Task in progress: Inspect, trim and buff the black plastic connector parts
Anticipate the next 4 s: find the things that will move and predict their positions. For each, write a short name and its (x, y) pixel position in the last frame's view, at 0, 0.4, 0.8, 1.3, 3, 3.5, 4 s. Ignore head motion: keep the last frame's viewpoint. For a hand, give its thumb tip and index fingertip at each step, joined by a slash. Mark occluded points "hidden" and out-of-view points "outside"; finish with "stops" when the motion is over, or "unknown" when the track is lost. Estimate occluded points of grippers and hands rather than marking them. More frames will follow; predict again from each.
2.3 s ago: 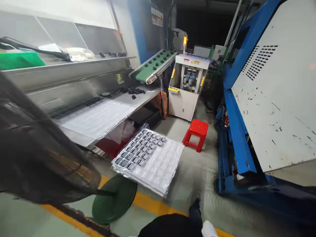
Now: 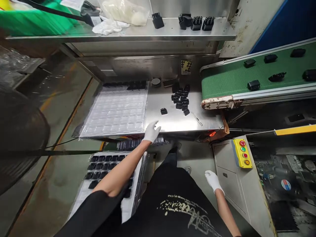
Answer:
black plastic connector part: (164, 111) (165, 113) (161, 104) (149, 91) (156, 94) (155, 95) (152, 92)
black plastic connector part: (186, 112) (186, 112) (184, 114) (173, 104) (172, 95) (171, 95) (158, 93)
left hand: (160, 127)/(158, 122) (166, 112)/(167, 106) (158, 95)/(162, 99) (148, 77)/(151, 79) (153, 90)/(155, 88) (153, 85)/(158, 88) (149, 83)/(153, 87)
right hand: (207, 174)/(204, 175) (187, 118)/(188, 114) (180, 112)/(182, 112) (169, 97)/(170, 101) (169, 87)/(168, 91) (168, 87)/(167, 90) (151, 87)/(151, 87)

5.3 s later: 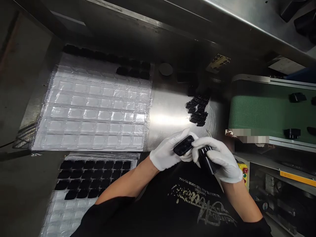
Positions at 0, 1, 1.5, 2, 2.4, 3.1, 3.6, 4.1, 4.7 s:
black plastic connector part: (184, 145) (183, 140) (182, 139) (193, 136) (191, 135) (191, 135) hidden hidden hidden
black plastic connector part: (207, 160) (199, 142) (196, 138) stops
black plastic connector part: hidden (198, 120) (198, 120) (198, 120) (199, 116) (189, 117) (185, 137) (176, 141) (164, 151)
black plastic connector part: hidden (204, 123) (204, 123) (204, 123) (204, 121) (204, 121) (208, 135) (195, 140) (182, 151)
left hand: (191, 128)/(196, 148) (187, 128)/(196, 139) (191, 132)/(190, 132) (196, 140)/(195, 134) (197, 118)/(197, 116) (188, 116)/(192, 118) (187, 128)/(191, 143) (181, 133)/(180, 151) (177, 138)/(181, 147)
right hand: (208, 153)/(193, 145) (212, 129)/(207, 135) (201, 136)/(202, 132) (202, 141)/(199, 135) (204, 126)/(202, 122) (200, 124)/(199, 121) (208, 128)/(197, 129) (199, 131)/(188, 136) (195, 139)/(181, 139)

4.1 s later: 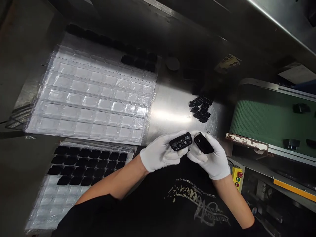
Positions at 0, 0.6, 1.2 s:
black plastic connector part: (181, 142) (168, 151) (177, 148)
black plastic connector part: (203, 144) (191, 156) (200, 150)
left hand: (184, 133)/(183, 152) (181, 139)/(185, 148) (185, 134)/(182, 156)
right hand: (204, 134)/(192, 137) (201, 142)/(185, 140) (204, 136)/(192, 140)

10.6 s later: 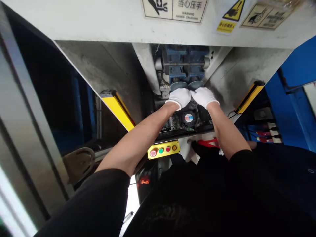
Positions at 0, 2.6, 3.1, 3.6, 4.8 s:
left hand: (191, 93)/(188, 100) outside outside outside outside
right hand: (189, 92)/(193, 97) (163, 206)/(168, 203) unknown

